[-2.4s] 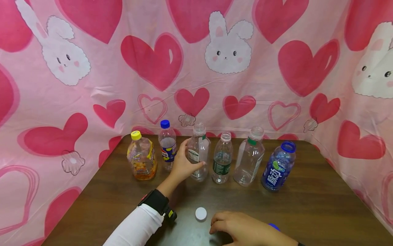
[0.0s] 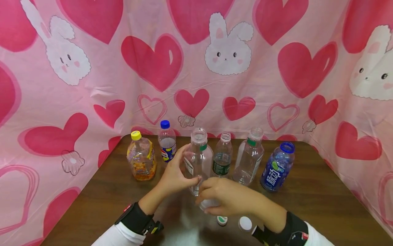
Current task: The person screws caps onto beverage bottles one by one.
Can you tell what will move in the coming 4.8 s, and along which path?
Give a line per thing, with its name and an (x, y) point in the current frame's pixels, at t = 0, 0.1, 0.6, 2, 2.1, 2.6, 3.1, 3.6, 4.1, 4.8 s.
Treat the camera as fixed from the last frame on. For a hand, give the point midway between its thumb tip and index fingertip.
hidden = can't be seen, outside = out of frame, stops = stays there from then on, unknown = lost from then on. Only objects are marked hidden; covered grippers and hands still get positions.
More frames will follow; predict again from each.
clear square bottle with green neck label: (198, 163) (199, 165) (204, 170) (207, 179) stops
plain white cap: (209, 204) (212, 188) (215, 135) (217, 147) stops
left hand: (193, 162) (194, 164) (199, 168) (204, 176) stops
right hand: (199, 209) (204, 193) (208, 140) (209, 145) (211, 145) (213, 151) stops

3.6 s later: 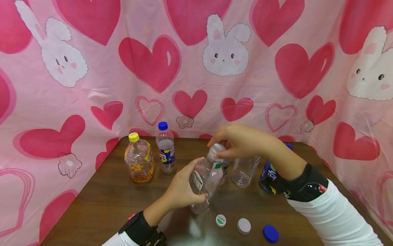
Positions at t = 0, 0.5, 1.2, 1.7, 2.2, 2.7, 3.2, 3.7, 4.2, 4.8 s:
clear square bottle with green neck label: (206, 180) (207, 181) (206, 181) (205, 181) (202, 179) (200, 175) (199, 168) (197, 157) (193, 150) (191, 144)
plain white cap: (217, 150) (217, 150) (215, 151) (213, 150) (209, 148) (206, 144) (201, 137) (196, 126) (193, 121) (192, 121)
left hand: (204, 178) (204, 179) (203, 178) (203, 176) (200, 173) (197, 172) (194, 165) (192, 152) (189, 145) (187, 151)
right hand: (211, 154) (210, 153) (211, 154) (210, 151) (206, 152) (209, 201) outside outside outside (208, 220)

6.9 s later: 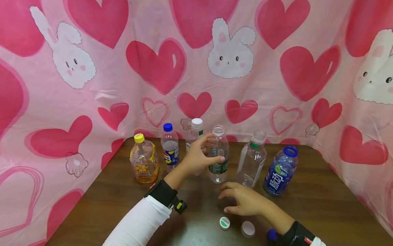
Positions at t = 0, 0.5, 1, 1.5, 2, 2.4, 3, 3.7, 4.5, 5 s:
water bottle with dark green label: (218, 156) (205, 173) (203, 174) (203, 176) (205, 179) (208, 180) (207, 181) stops
small white cap with green logo: (225, 222) (225, 222) (225, 222) (223, 222) (230, 149) (221, 146) (217, 150) stops
left hand: (218, 147) (205, 162) (203, 164) (203, 166) (206, 168) (210, 168) stops
right hand: (220, 207) (222, 209) (221, 227) (221, 224) (224, 154) (214, 149) (212, 153) (211, 153) (211, 154) (214, 152)

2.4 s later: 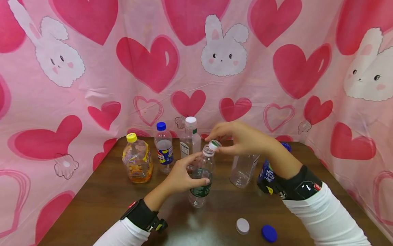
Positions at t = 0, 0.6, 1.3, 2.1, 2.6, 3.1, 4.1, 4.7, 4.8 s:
water bottle with dark green label: (202, 179) (201, 180) (202, 181) (202, 183) (202, 182) (203, 181) (201, 175) (203, 170) (204, 169)
small white cap with green logo: (214, 145) (211, 149) (212, 149) (213, 149) (212, 149) (213, 147) (209, 144) (208, 140) (208, 140)
left hand: (204, 167) (206, 168) (206, 168) (207, 169) (206, 167) (208, 166) (205, 162) (205, 158) (206, 158)
right hand: (208, 148) (206, 152) (205, 152) (205, 154) (208, 151) (209, 151) (213, 157) (209, 209) (208, 214)

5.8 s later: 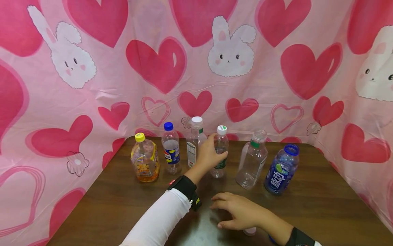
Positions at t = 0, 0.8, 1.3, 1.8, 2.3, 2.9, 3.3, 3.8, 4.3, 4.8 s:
clear square bottle with green neck label: (252, 161) (252, 161) (252, 161) (252, 161) (252, 161) (251, 162) (246, 161) (220, 166) (204, 164) (201, 166)
left hand: (220, 144) (219, 141) (223, 141) (240, 155) (252, 151) (257, 150) (252, 151) (226, 156) (207, 155) (205, 156)
right hand: (211, 219) (212, 220) (213, 222) (216, 225) (217, 225) (217, 224) (220, 221) (231, 221) (240, 225) (242, 239)

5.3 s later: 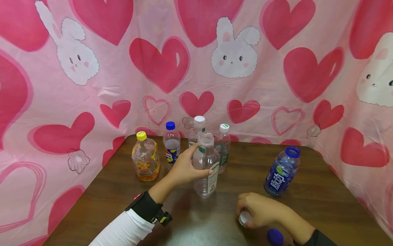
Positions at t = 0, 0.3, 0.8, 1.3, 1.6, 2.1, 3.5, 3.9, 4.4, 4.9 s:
clear square bottle with green neck label: (206, 167) (209, 169) (210, 173) (212, 175) (213, 176) (213, 177) (215, 177) (216, 177) (217, 176) (212, 171)
plain white cap: (245, 218) (237, 156) (219, 143) (221, 145) (223, 145) (223, 147) (225, 146) (225, 145) (225, 145) (218, 140)
left hand: (206, 156) (209, 160) (212, 164) (215, 165) (216, 165) (216, 167) (219, 165) (219, 165) (219, 164) (213, 159)
right hand: (241, 220) (231, 161) (213, 146) (215, 147) (215, 147) (218, 148) (220, 150) (220, 149) (219, 148) (222, 182)

